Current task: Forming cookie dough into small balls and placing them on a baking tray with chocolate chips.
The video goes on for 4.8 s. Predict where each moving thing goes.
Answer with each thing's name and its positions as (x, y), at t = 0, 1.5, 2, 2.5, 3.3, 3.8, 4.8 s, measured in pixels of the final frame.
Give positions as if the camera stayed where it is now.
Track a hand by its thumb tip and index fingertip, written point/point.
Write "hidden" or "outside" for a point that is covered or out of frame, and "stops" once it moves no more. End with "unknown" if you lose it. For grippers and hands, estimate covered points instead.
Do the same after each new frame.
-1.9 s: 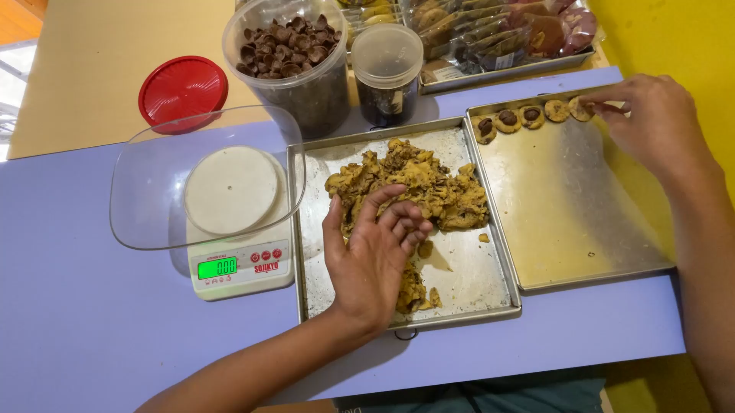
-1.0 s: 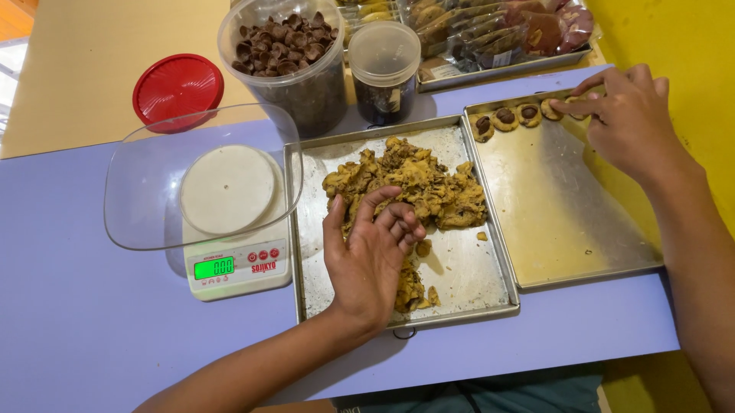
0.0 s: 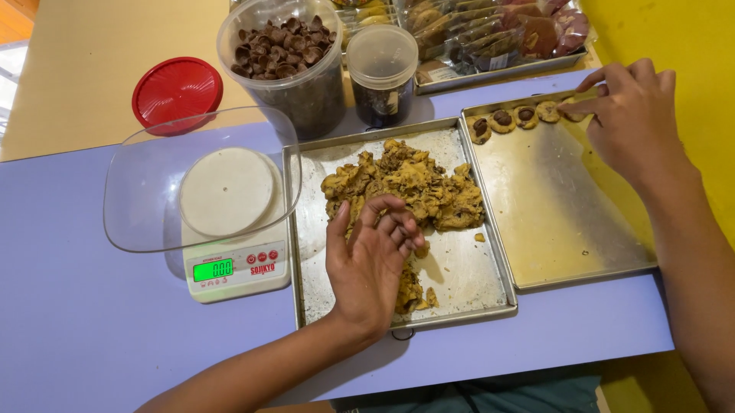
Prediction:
brown chocolate shell piece: hidden hidden hidden (306, 24) (569, 87) (556, 105) (551, 109)
left hand: (345, 208)/(398, 211) (449, 354)/(429, 333) (354, 193)/(367, 213) (357, 185)/(364, 197) (362, 193)/(370, 205) stops
right hand: (597, 107)/(562, 102) (311, 34)/(285, 30) (308, 58)/(296, 47) (301, 15)/(307, 28) (569, 84)/(571, 80) (559, 100)/(563, 92) (562, 116)/(558, 98)

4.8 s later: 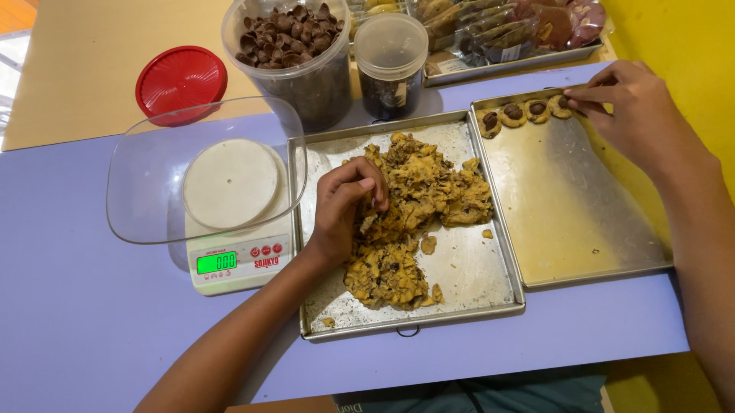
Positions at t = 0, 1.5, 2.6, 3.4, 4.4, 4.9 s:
right hand: (575, 110)/(571, 91) (567, 113)/(562, 91) (581, 109)/(579, 87) (583, 107)/(583, 88) (584, 91)/(585, 79) (579, 101)/(568, 85)

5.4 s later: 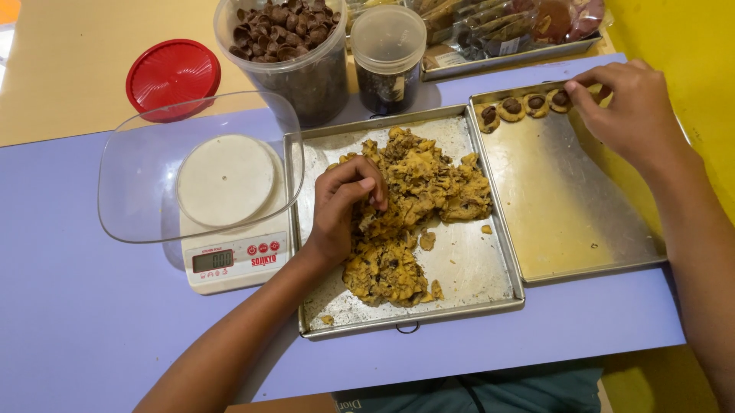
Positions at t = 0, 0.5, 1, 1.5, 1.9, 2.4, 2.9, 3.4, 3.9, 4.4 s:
small cookie dough ball: hidden hidden hidden hidden hidden hidden (469, 166) (476, 160) (427, 218) (414, 217)
left hand: (370, 184)/(378, 201) (369, 184)/(375, 202) (368, 183)/(374, 200) (355, 178)/(368, 197) (356, 181)/(367, 197) (357, 181)/(367, 197) (354, 179)/(365, 196) (344, 174)/(357, 188) (400, 196)/(441, 174) (374, 178)/(409, 187)
right hand: (567, 90)/(572, 85) (559, 101)/(565, 92) (562, 96)/(565, 89) (489, 176)/(473, 137) (473, 225)/(464, 170) (473, 215)/(466, 182) (474, 189)/(474, 179) (484, 166)/(480, 151) (449, 229)/(440, 213) (456, 214)/(447, 180)

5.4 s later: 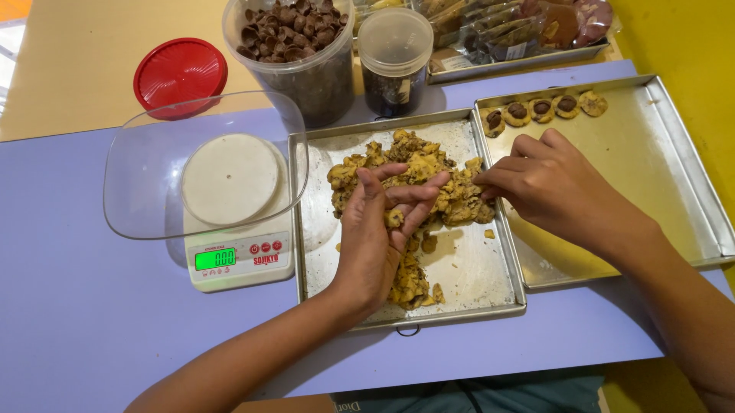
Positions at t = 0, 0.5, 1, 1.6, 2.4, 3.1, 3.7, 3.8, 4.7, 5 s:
small cookie dough ball: (394, 218) (394, 217) (401, 230) (395, 237) (371, 233) (380, 234) (387, 235) stops
left hand: (362, 173)/(402, 172) (363, 172)/(402, 178) (398, 189)/(418, 189) (385, 191)/(435, 193) (358, 180)/(415, 166) (359, 172)/(425, 166) (369, 185)/(408, 179) (360, 180)/(399, 175) (358, 172)/(415, 169) (341, 171)/(402, 169)
right hand: (495, 188)/(481, 185) (490, 172)/(483, 169) (469, 212)/(450, 204) (415, 253)/(397, 235) (390, 276)/(371, 228) (396, 237)/(383, 230) (388, 250)/(390, 234) (387, 254)/(379, 225) (399, 243)/(387, 222) (401, 239)/(377, 225)

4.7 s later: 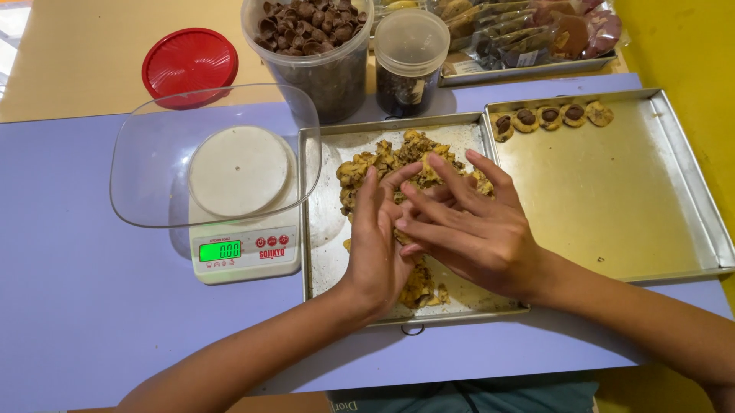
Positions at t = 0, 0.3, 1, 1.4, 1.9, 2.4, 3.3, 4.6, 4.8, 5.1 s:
small cookie dough ball: (401, 235) (402, 235) (404, 234) (405, 233) (396, 237) (402, 233) hidden (419, 226) (421, 234) (426, 240)
left hand: (373, 168)/(428, 168) (355, 166)/(414, 167) (364, 169)/(429, 171) (366, 166)/(439, 169) (377, 171)/(431, 180) (362, 170)/(449, 172) (356, 168)/(456, 164) (364, 167)/(466, 174) (352, 172)/(448, 168) (359, 167)/(457, 170)
right hand: (410, 241)/(400, 219) (411, 236)/(390, 221) (407, 240)/(397, 226) (407, 234)/(394, 213) (404, 243)/(388, 222) (415, 313)/(386, 252) (435, 319)/(397, 246) (457, 302)/(404, 209) (489, 333)/(416, 228) (479, 349)/(414, 257)

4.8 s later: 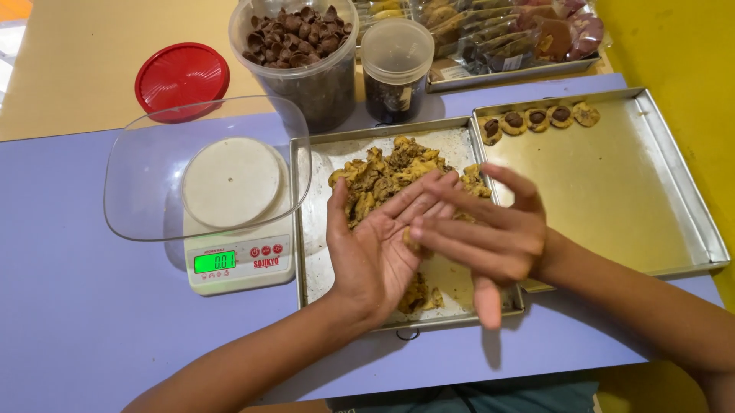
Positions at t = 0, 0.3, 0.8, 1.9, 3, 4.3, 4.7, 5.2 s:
small cookie dough ball: (411, 239) (417, 244) (373, 233) (374, 228) (381, 239) (393, 246) (391, 242) (388, 238)
small pinch of cookie dough: hidden hidden (472, 174) (470, 199) (428, 206) (391, 233) (400, 234) (392, 231)
left hand: (342, 179)/(437, 172) (348, 175)/(446, 175) (372, 169)/(405, 172) (362, 164)/(394, 170) (371, 181)/(405, 177) (392, 190)/(430, 192) (385, 182)/(421, 187) (388, 177)/(415, 184)
right hand: (479, 335)/(407, 233) (471, 351)/(406, 262) (463, 142)/(454, 117) (472, 213)/(469, 198) (432, 213)/(422, 193) (422, 225)/(399, 229) (430, 220)/(397, 217) (405, 235)/(403, 227)

